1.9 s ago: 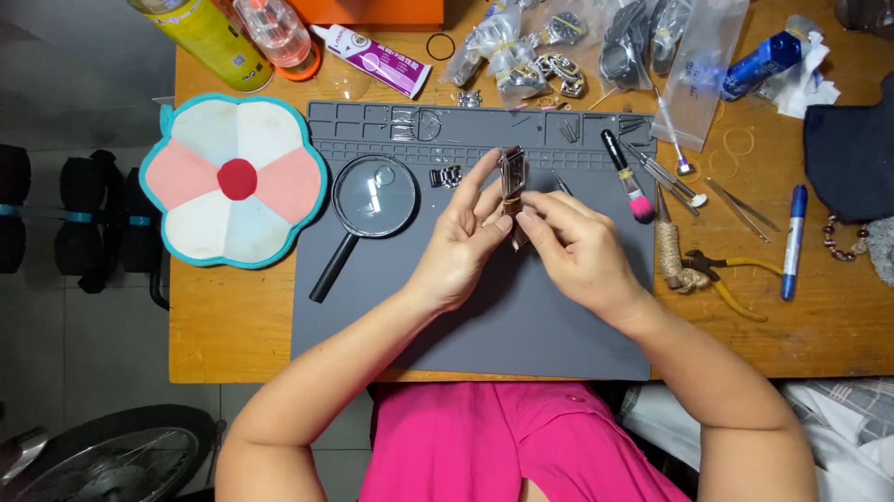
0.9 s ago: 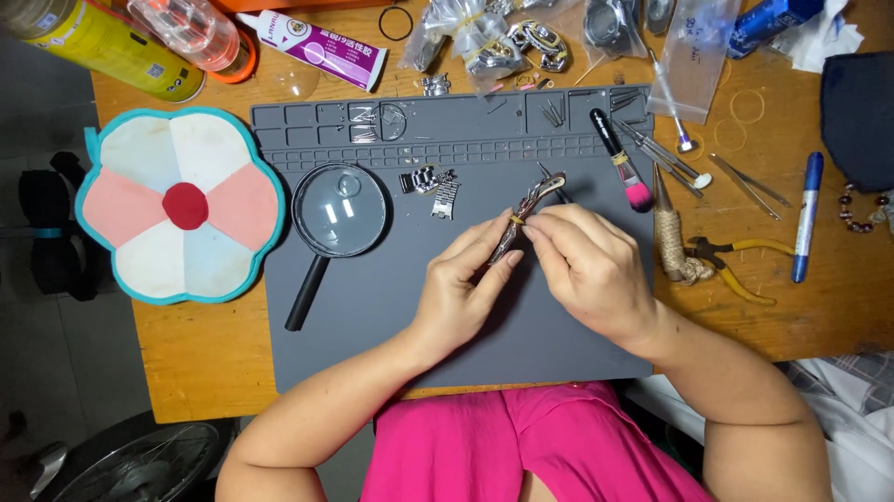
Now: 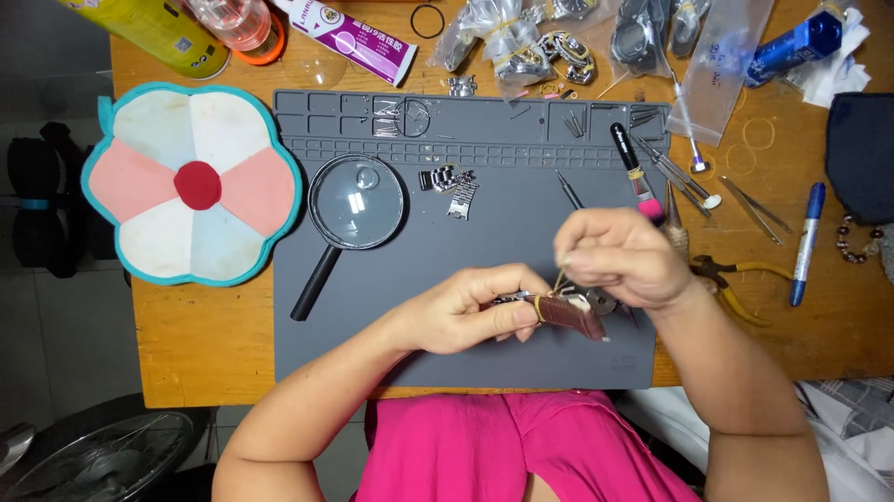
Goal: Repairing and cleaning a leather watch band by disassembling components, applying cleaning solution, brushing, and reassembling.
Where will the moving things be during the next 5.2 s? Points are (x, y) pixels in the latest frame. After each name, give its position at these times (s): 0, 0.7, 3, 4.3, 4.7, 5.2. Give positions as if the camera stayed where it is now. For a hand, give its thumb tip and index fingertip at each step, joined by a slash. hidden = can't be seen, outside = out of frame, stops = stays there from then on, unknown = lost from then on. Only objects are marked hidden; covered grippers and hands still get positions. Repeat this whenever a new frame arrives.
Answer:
wristwatch with brown leather strap: (550, 310) (518, 237) (471, 176) (548, 352) (506, 213) (523, 232)
yellow rubber band: (550, 293) (517, 246) (469, 181) (561, 315) (505, 225) (521, 239)
left hand: (533, 306)/(550, 316) (499, 242)/(518, 261) (466, 214)/(479, 186) (528, 345)/(535, 353) (479, 221)/(508, 231) (501, 231)/(524, 260)
right hand: (572, 261)/(555, 261) (547, 259)/(533, 258) outside (597, 276)/(588, 281) (532, 244)/(524, 222) (540, 244)/(534, 252)

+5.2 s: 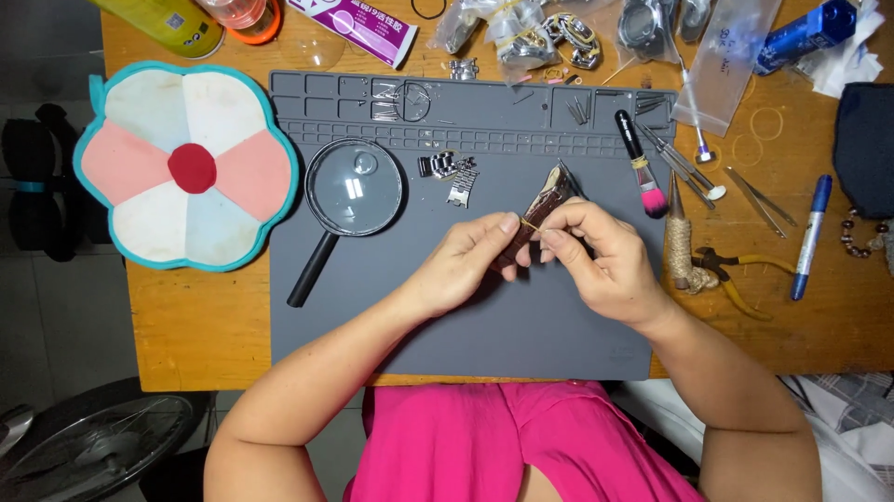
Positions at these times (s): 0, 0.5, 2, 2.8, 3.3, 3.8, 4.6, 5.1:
wristwatch with brown leather strap: (532, 219) (561, 302) (518, 205) (524, 205) (555, 243) (545, 223) (521, 228) (533, 253)
yellow rubber band: (531, 226) (547, 268) (523, 221) (528, 218) (587, 192) (752, 118) stops
left hand: (511, 218)/(532, 248) (541, 286)/(520, 324) (511, 224)/(519, 194) (510, 226)/(529, 219) (529, 257)/(540, 222) (508, 239)/(520, 191) (509, 239)/(509, 180) (529, 274)/(536, 234)
right hand: (550, 231)/(543, 240) (579, 232)/(533, 222) (560, 264)/(549, 268) (544, 230)/(539, 225) (595, 186)/(592, 183) (760, 110)/(793, 68) (544, 250)/(545, 220) (552, 261)/(559, 225)

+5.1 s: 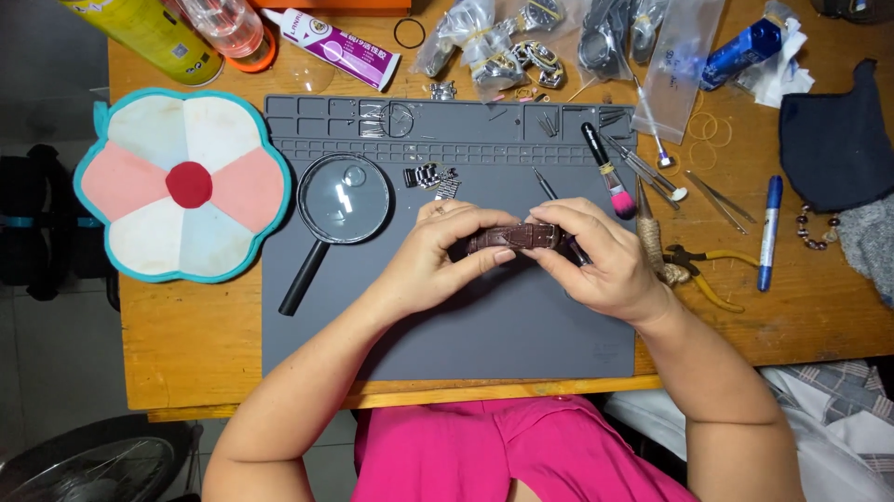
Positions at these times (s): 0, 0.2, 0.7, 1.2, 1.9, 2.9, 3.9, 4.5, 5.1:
wristwatch with brown leather strap: (514, 238) (514, 245) (514, 258) (502, 257) (497, 242) (502, 257) (499, 237) (504, 241) (507, 242)
left hand: (512, 258)/(516, 222) (522, 277)/(519, 227) (512, 274)/(512, 243) (519, 267)/(512, 237) (510, 256)/(510, 219) (521, 274)/(524, 239) (508, 244)/(506, 230) (513, 252)/(512, 242) (512, 254)/(512, 237)
right hand: (531, 244)/(535, 210) (528, 247)/(527, 224) (533, 264)/(530, 239) (521, 256)/(522, 239) (533, 246)/(532, 219) (534, 258)/(521, 261) (529, 231)/(518, 214) (539, 226)/(527, 241) (547, 224)/(538, 244)

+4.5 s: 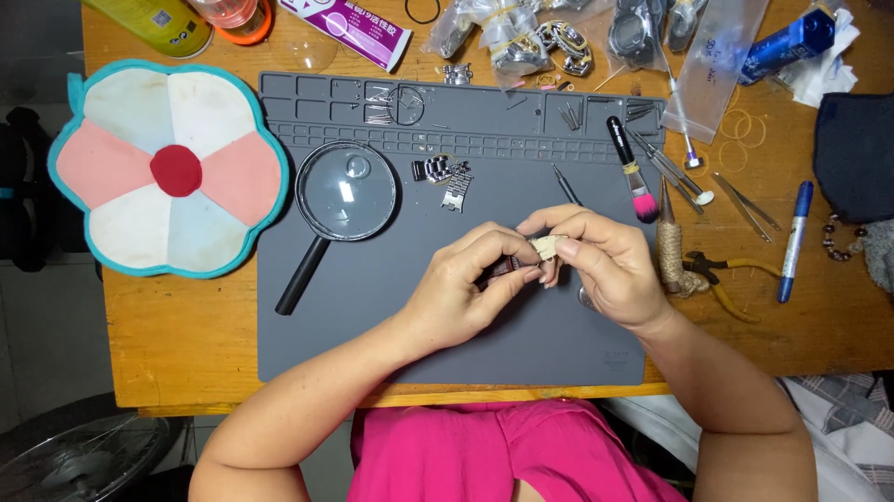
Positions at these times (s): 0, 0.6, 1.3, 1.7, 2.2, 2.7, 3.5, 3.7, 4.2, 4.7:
wristwatch with brown leather strap: (524, 257) (526, 258) (516, 272) (555, 266) (486, 220) (460, 306) (403, 266) (391, 262) (372, 264) (380, 258)
small round metal anvil disc: (588, 298) (588, 298) hidden hidden (597, 296) (509, 233) stops
twine-wrapped hole punch: (670, 250) (670, 250) (670, 250) (670, 250) (670, 250) (670, 250) (686, 247) (731, 225) (598, 210) (580, 230)
left hand: (534, 271)/(534, 260) (532, 272)/(533, 255) (519, 258)/(496, 256) (532, 254)/(538, 244) (463, 234)/(473, 217) (440, 317)/(445, 308) (493, 248)/(480, 218) (504, 255)/(506, 202) (492, 248)/(490, 219) (496, 234)/(497, 213)
right hand: (562, 241)/(547, 256) (572, 239)/(559, 259) (541, 277)/(521, 242) (593, 238)/(590, 223) (605, 326)/(596, 294) (517, 248)/(526, 235) (684, 261)/(700, 248) (765, 229)/(781, 227) (599, 187)/(613, 184) (562, 219)/(587, 215)

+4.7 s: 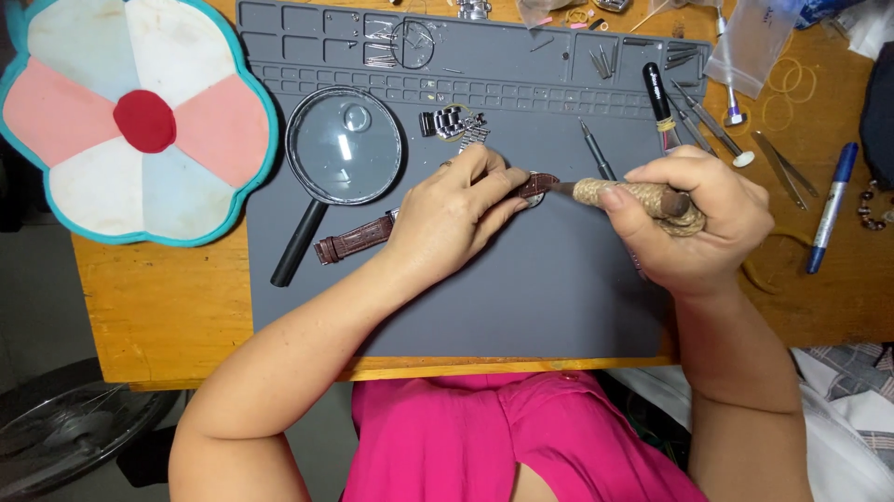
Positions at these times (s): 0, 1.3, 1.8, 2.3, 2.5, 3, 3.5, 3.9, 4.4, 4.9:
wristwatch with brown leather strap: (391, 224) (390, 218) (448, 219) (440, 226) (439, 220) (417, 218) (407, 218) (405, 214) (417, 214) (422, 214)
twine-wrapped hole punch: (622, 195) (600, 201) (570, 210) (556, 200) (563, 195) (577, 186) (580, 188) (575, 182) (554, 173) (556, 171)
blue hexagonal metal cylinder tool: outside outside outside outside outside (727, 109) (689, 198) (665, 208) (645, 186) (649, 192)
left hand: (522, 198)/(525, 174) (522, 203)/(519, 182) (566, 211)/(580, 184) (569, 209)/(581, 188) (574, 203)/(581, 184) (564, 201)/(572, 173) (559, 203)/(565, 169) (553, 201)/(560, 163) (561, 196)/(563, 162) (563, 196)/(565, 162)
right hand: (605, 182)/(635, 178) (567, 197)/(604, 180) (582, 235)/(628, 175) outside outside (796, 119)/(718, 114) (673, 222)/(757, 183) (637, 222)/(696, 193) (642, 204)/(707, 169) (654, 209)/(710, 179)

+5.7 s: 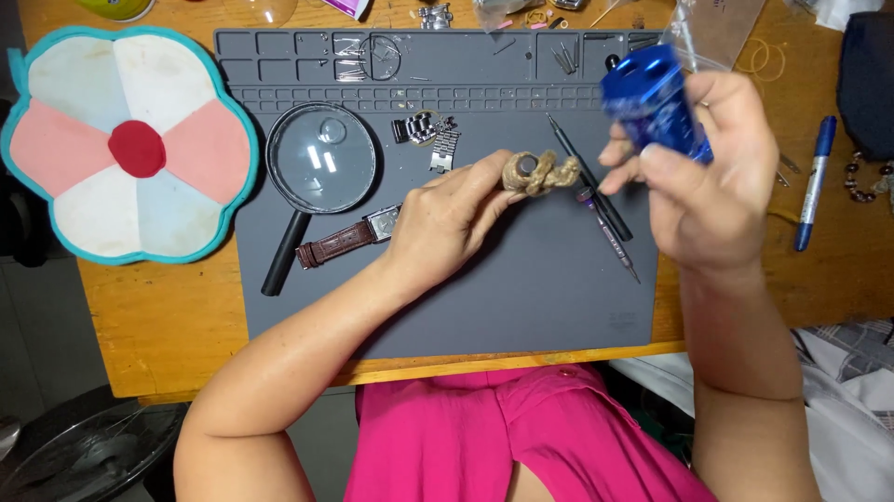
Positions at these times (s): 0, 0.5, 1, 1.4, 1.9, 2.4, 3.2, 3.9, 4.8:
twine-wrapped hole punch: (529, 172) (527, 175) (469, 170) (491, 174) (510, 176) (527, 186) (518, 184) (519, 184) (515, 198)
blue hexagonal metal cylinder tool: (657, 109) (556, 149) (551, 156) (559, 152) (554, 156) (628, 125) (600, 190) (605, 203) (563, 146)
slim black pointed tool: (590, 180) (590, 180) (590, 180) (590, 180) (590, 180) (590, 180) hidden hidden (640, 150)
left hand: (513, 195)/(514, 160) (519, 197)/(517, 163) (489, 189)/(480, 170) (501, 194)/(494, 162) (511, 195)/(508, 160) (513, 204)/(515, 174) (513, 205)/(512, 173) (512, 205)/(510, 175) (519, 205)/(522, 174)
right hand: (636, 157)/(659, 93) (527, 190)/(541, 150) (516, 189)/(537, 155) (520, 183)/(540, 149) (528, 191)/(540, 153) (601, 145)/(594, 108) (544, 210)/(594, 134) (546, 212)/(587, 153) (524, 182)/(544, 148)

